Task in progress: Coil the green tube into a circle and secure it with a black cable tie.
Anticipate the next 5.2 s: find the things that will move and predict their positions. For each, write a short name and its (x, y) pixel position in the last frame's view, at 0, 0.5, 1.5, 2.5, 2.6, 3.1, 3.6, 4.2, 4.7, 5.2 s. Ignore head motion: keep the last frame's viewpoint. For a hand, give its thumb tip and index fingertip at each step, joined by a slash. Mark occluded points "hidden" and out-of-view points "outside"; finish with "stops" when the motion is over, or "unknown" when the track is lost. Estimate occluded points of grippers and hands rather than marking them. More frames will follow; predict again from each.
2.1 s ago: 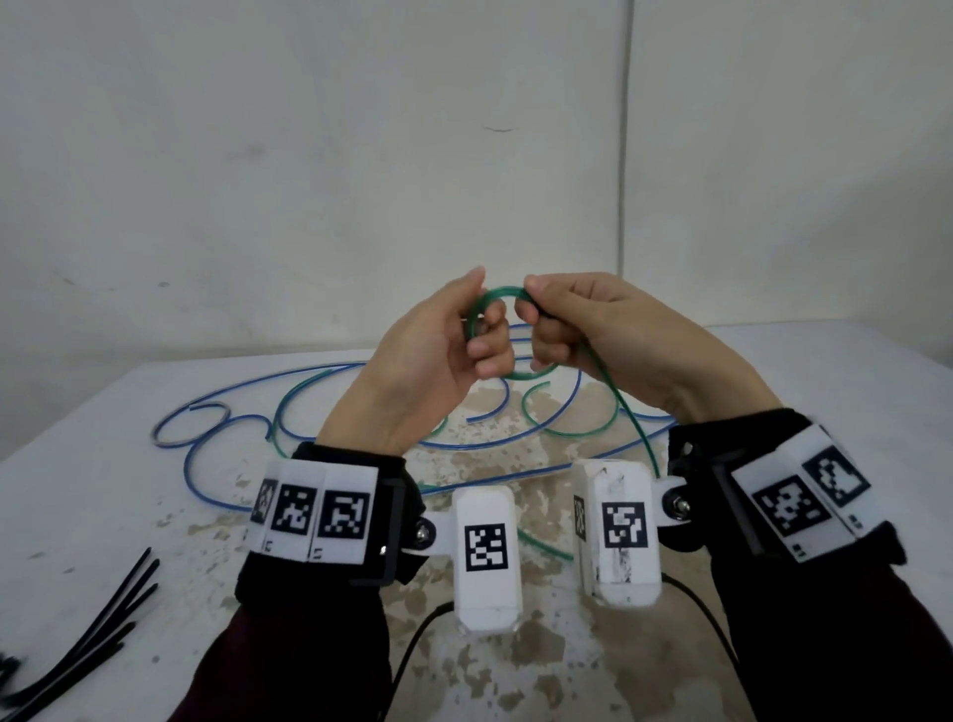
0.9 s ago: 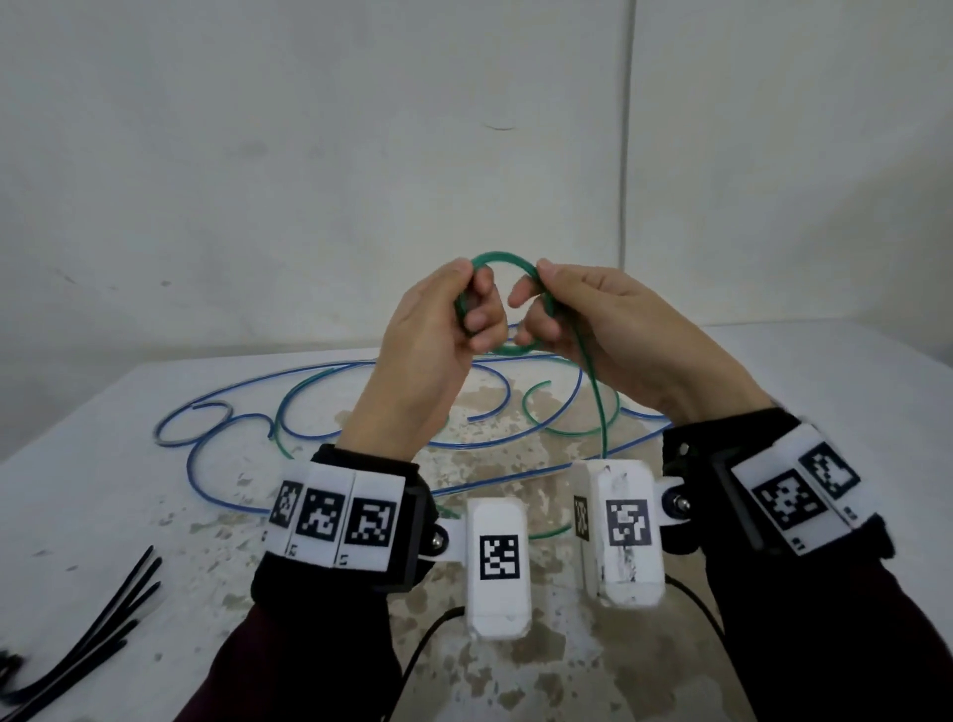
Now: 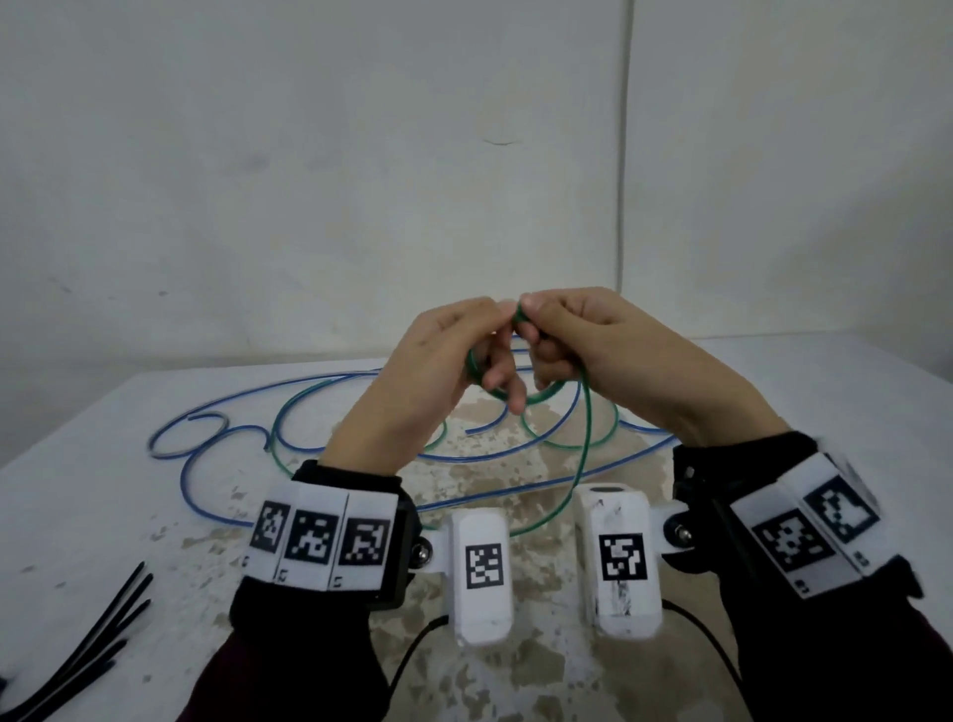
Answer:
green tube: (518, 316) (519, 310) (495, 251) (495, 256) (499, 283) (500, 263) (501, 291) (503, 271) (496, 263) (515, 267)
left hand: (502, 303)/(514, 351) (498, 290)/(507, 340) (454, 263)/(477, 294) (466, 260)/(464, 312) (480, 279)/(472, 332) (471, 268)/(481, 313) (486, 284)/(480, 337) (474, 264)/(494, 310) (462, 261)/(468, 314) (488, 260)/(472, 322)
right hand: (522, 296)/(531, 341) (522, 285)/(528, 335) (527, 257)/(505, 311) (527, 258)/(516, 306) (515, 267)/(514, 318) (531, 257)/(520, 305) (512, 271)/(521, 329) (522, 256)/(511, 318) (527, 263)/(510, 316) (542, 246)/(539, 308)

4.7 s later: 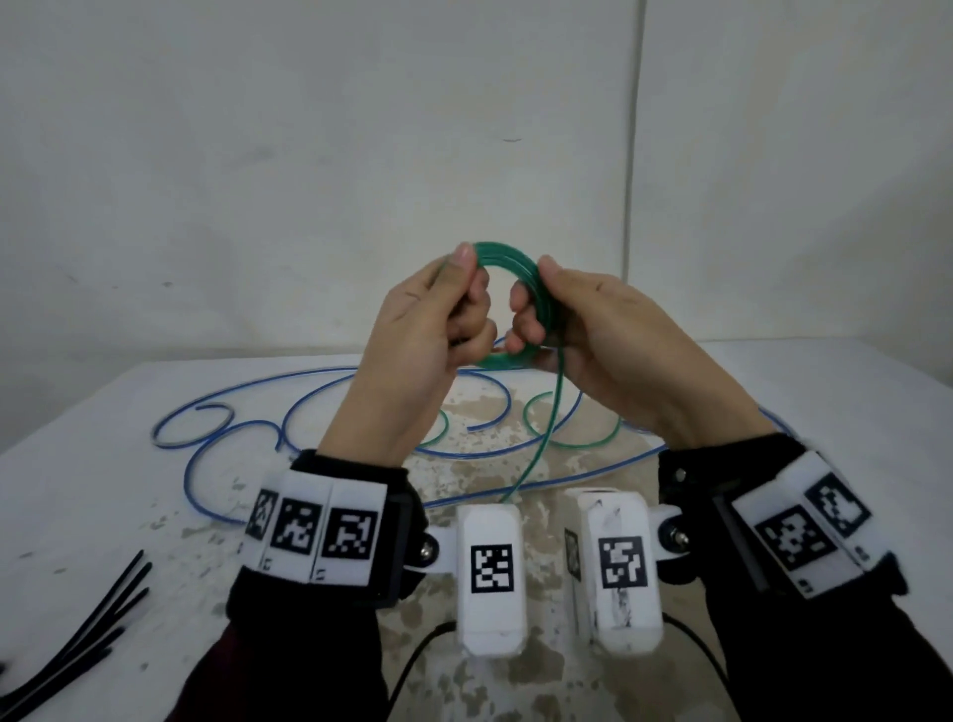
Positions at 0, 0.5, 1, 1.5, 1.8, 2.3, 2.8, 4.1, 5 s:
green tube: (503, 256) (523, 260) (507, 246) (512, 277) (502, 251) (509, 269) (497, 276) (501, 248) (467, 230)
left hand: (468, 254)/(474, 307) (495, 253)/(478, 315) (468, 258)/(481, 300) (483, 263)/(478, 323) (460, 246)/(462, 303) (478, 264)/(470, 319) (474, 254)/(481, 318) (463, 245)/(469, 301) (409, 232)/(425, 276)
right hand: (534, 257)/(516, 310) (550, 240)/(546, 302) (544, 251)/(516, 306) (538, 258)/(526, 313) (539, 254)/(514, 303) (537, 265)/(516, 313) (524, 269)/(512, 322) (539, 257)/(508, 304) (528, 298)/(486, 300)

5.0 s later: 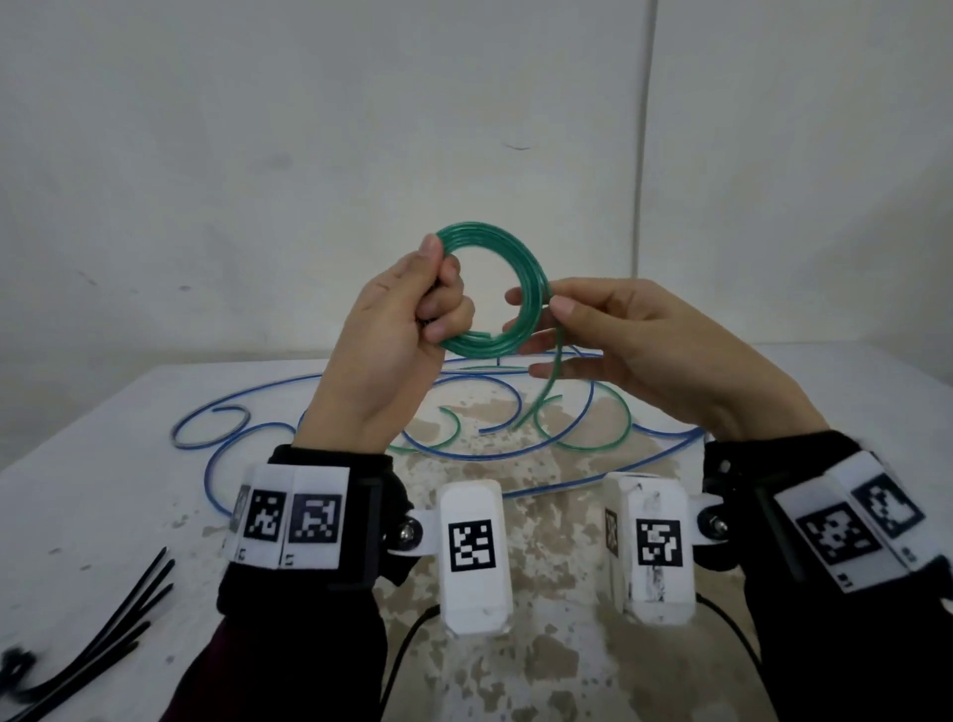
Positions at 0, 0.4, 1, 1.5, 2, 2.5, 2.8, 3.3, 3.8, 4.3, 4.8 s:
green tube: (488, 238) (499, 220) (552, 253) (545, 303) (515, 241) (510, 232) (454, 314) (238, 480) (193, 525) (313, 400) (551, 326)
black cable tie: hidden hidden hidden hidden hidden hidden hidden (123, 604) (118, 604) (230, 393) (465, 352)
left hand: (432, 240)/(448, 283) (438, 239)/(460, 278) (535, 269)/(537, 322) (525, 290)/(533, 333) (459, 242)/(475, 297) (458, 247)/(477, 295) (378, 343)/(419, 386) (103, 615)/(100, 586) (46, 628)/(47, 629) (180, 427)/(189, 442) (449, 305)/(422, 284)
right hand: (546, 303)/(506, 305) (560, 289)/(507, 288) (591, 257)/(576, 302) (557, 292)/(534, 339) (561, 264)/(514, 316) (564, 255)/(552, 296) (493, 306)/(490, 353) (269, 449)/(268, 513) (218, 491)/(219, 560) (339, 374)/(343, 425) (561, 303)/(595, 361)

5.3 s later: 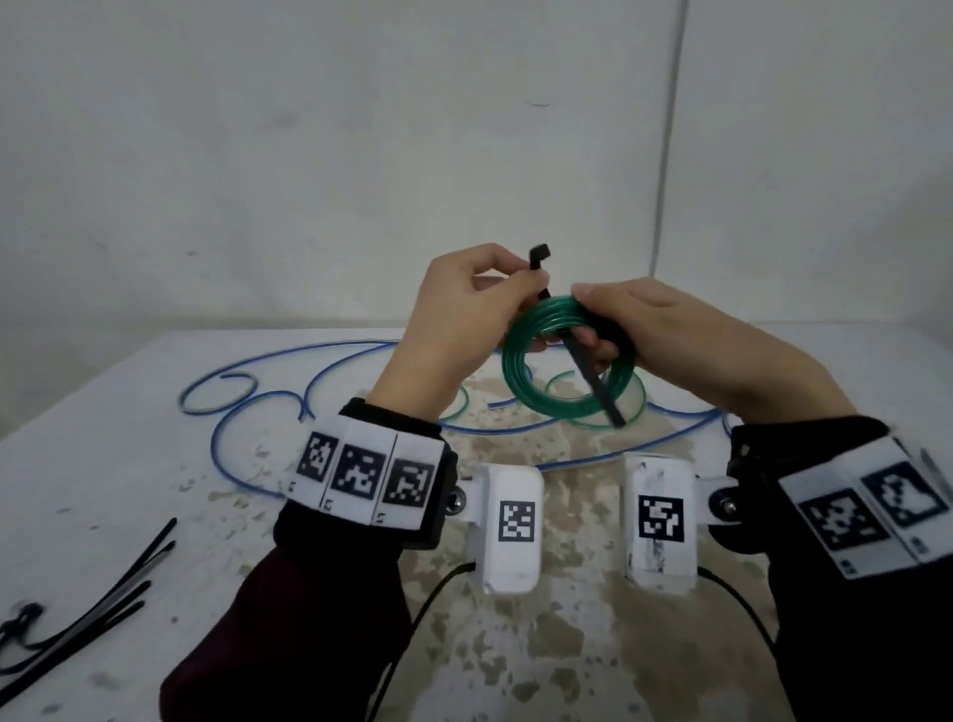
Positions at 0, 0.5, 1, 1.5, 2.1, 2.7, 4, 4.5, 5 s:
green tube: (561, 313) (556, 308) (530, 280) (528, 285) (534, 282) (538, 285) (544, 305) (611, 342) (598, 321)
black cable tie: (572, 342) (568, 333) (510, 290) (534, 268) (541, 262) (543, 257) (561, 281) (620, 280) (605, 266)
left hand: (542, 279)/(538, 291) (548, 275)/(543, 297) (512, 253)/(496, 278) (517, 245)/(507, 273) (517, 244)/(542, 254) (520, 243)/(553, 250) (544, 258)/(576, 264) (584, 297)/(620, 318) (579, 269)/(589, 299)
right hand: (571, 280)/(591, 340) (561, 272)/(564, 342) (520, 307)/(526, 299) (540, 271)/(564, 327) (549, 256)/(566, 319) (553, 252)/(570, 312) (563, 240)/(543, 261) (642, 206)/(646, 215) (603, 226)/(618, 241)

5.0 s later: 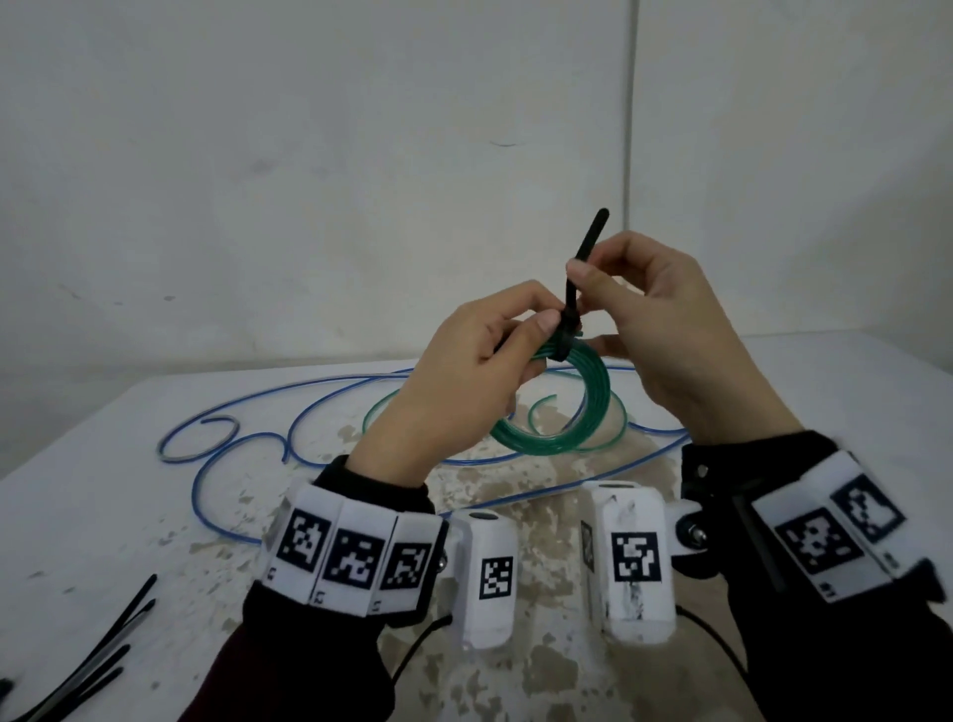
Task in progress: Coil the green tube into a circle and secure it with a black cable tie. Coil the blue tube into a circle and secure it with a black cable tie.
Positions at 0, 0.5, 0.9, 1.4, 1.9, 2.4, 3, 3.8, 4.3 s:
green tube: (569, 353) (551, 335) (553, 343) (555, 353) (529, 345) (556, 327) outside outside outside
black cable tie: (572, 301) (562, 285) (558, 279) (563, 270) (560, 278) (541, 295) outside outside outside
left hand: (547, 306)/(559, 332) (539, 296)/(568, 317) (536, 297)/(538, 339) (555, 313)/(536, 347) (564, 316)/(560, 356) (523, 297)/(548, 318) (675, 407)/(706, 420) (621, 466)/(644, 473) (614, 466)/(638, 471)
right hand: (568, 263)/(582, 277) (544, 274)/(554, 305) (536, 280)/(552, 309) (537, 279)/(567, 310) (542, 288)/(568, 312) (567, 303)/(543, 317) outside outside (735, 477)/(752, 466)

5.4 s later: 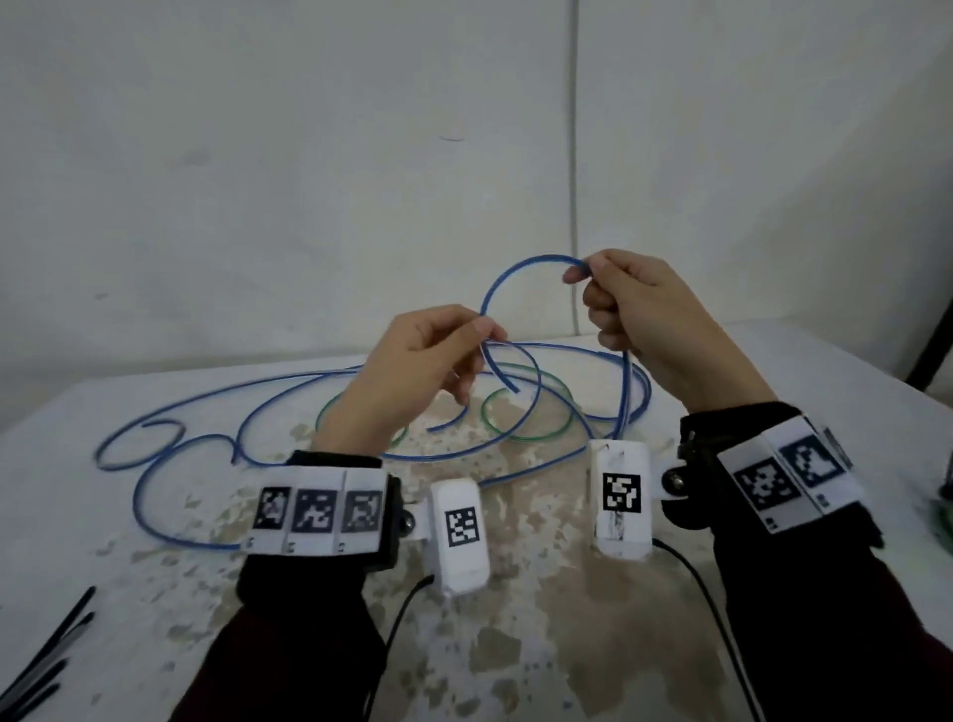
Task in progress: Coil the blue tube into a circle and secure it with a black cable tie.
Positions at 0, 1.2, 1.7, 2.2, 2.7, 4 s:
blue tube: (536, 259) (471, 269) (482, 317) (469, 286) (456, 328) (462, 282)
left hand: (483, 318)/(503, 341) (498, 288)/(486, 326) (481, 295)/(480, 331) (451, 264)/(450, 310) (455, 299)/(470, 362) (446, 272)/(440, 314)
right hand: (595, 253)/(569, 282) (501, 263)/(482, 282) (480, 278)/(475, 313) (481, 281)/(462, 338) (462, 299)/(486, 345) (485, 266)/(486, 324)

